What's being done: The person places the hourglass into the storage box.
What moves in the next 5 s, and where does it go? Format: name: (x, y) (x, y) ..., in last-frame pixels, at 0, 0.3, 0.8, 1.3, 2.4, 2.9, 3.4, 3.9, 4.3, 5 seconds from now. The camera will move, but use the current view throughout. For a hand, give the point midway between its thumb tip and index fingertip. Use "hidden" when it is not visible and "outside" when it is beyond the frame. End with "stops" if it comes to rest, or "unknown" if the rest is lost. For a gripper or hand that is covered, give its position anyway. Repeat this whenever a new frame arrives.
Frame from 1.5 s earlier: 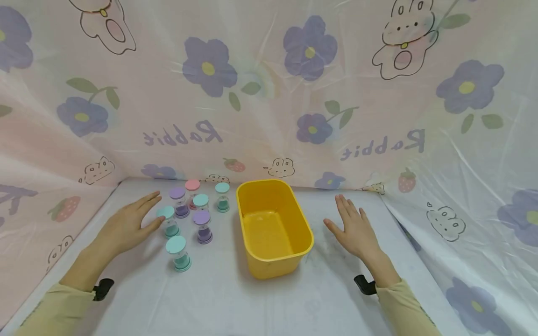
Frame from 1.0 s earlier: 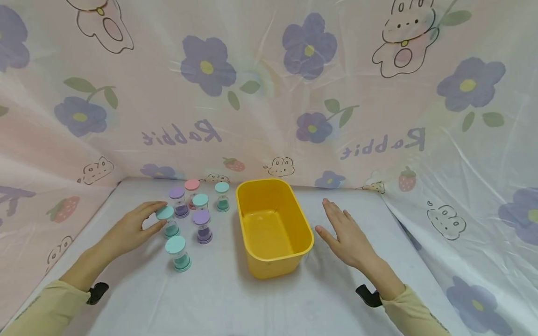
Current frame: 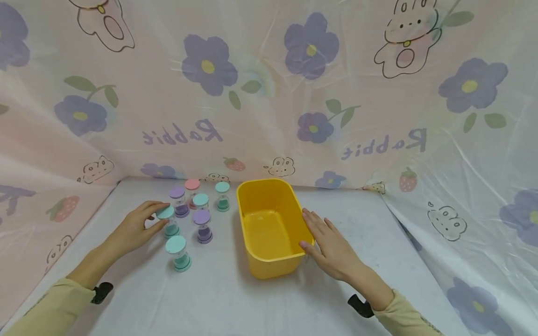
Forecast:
teal hourglass: (168, 222) (168, 222) (168, 218) (169, 204) (213, 176) (238, 178) (260, 190) (273, 201) (274, 207) (275, 208)
left hand: (168, 215) (168, 216) (166, 210) (168, 196) (212, 166) (242, 168) (267, 183) (278, 195) (279, 202) (279, 201)

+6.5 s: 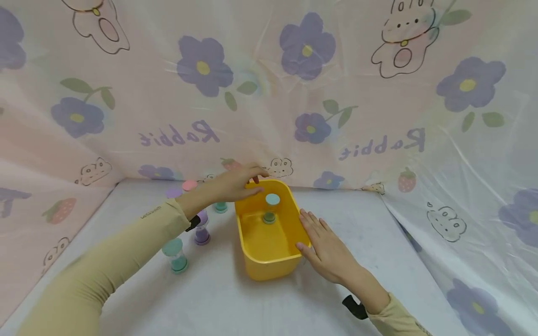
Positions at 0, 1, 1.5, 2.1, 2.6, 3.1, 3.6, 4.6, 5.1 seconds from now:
purple hourglass: (201, 229) (201, 229) (201, 229) (198, 229) (199, 231) (198, 230) (201, 217) (218, 191) (234, 186)
left hand: (268, 184) (204, 203) (202, 216) (203, 223) (203, 223) (203, 219) (207, 207) (225, 177) (245, 172)

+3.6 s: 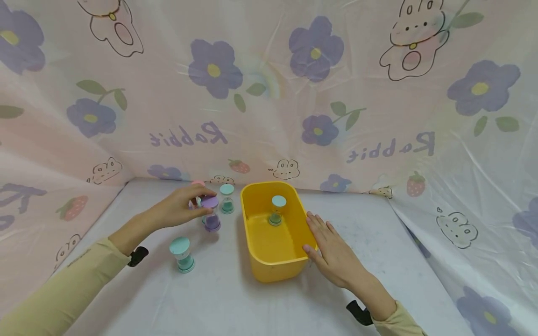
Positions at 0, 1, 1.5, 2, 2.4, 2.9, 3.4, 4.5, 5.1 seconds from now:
purple hourglass: (211, 214) (229, 187) (245, 182) (266, 188) (279, 200) (284, 211) (284, 217) (285, 223) (283, 223)
left hand: (215, 207) (234, 176) (253, 172) (274, 178) (289, 191) (294, 205) (293, 213) (293, 218) (291, 217)

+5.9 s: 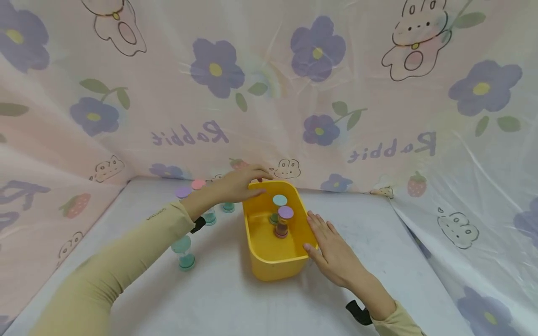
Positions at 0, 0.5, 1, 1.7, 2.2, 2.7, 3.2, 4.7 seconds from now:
teal hourglass: (209, 216) (209, 216) (209, 216) (204, 209) (204, 209) (204, 209) (205, 204) (218, 193)
left hand: (271, 187) (237, 177) (214, 189) (208, 200) (208, 202) (208, 202) (208, 197) (226, 172)

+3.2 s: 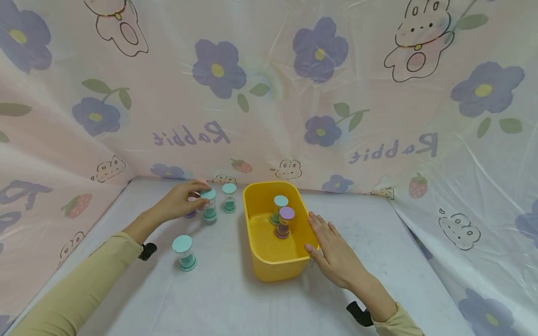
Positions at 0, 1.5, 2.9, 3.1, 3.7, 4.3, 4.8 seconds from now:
teal hourglass: (208, 206) (226, 186) (266, 204) (271, 211) (284, 224) (287, 231) (290, 234)
left hand: (209, 197) (227, 172) (272, 196) (278, 203) (290, 220) (295, 227) (297, 229)

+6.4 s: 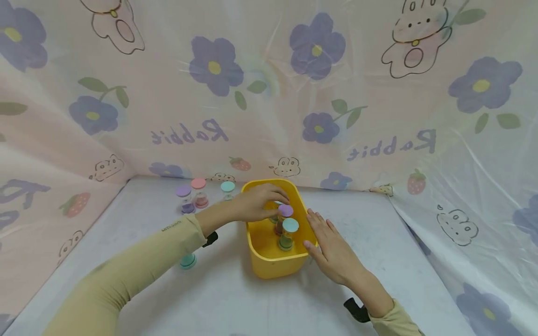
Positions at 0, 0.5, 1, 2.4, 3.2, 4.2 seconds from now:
teal hourglass: (187, 260) (187, 260) (187, 260) (183, 253) (185, 254) (198, 233)
left hand: (287, 211) (252, 191) (210, 194) (186, 245) (187, 246) (202, 224)

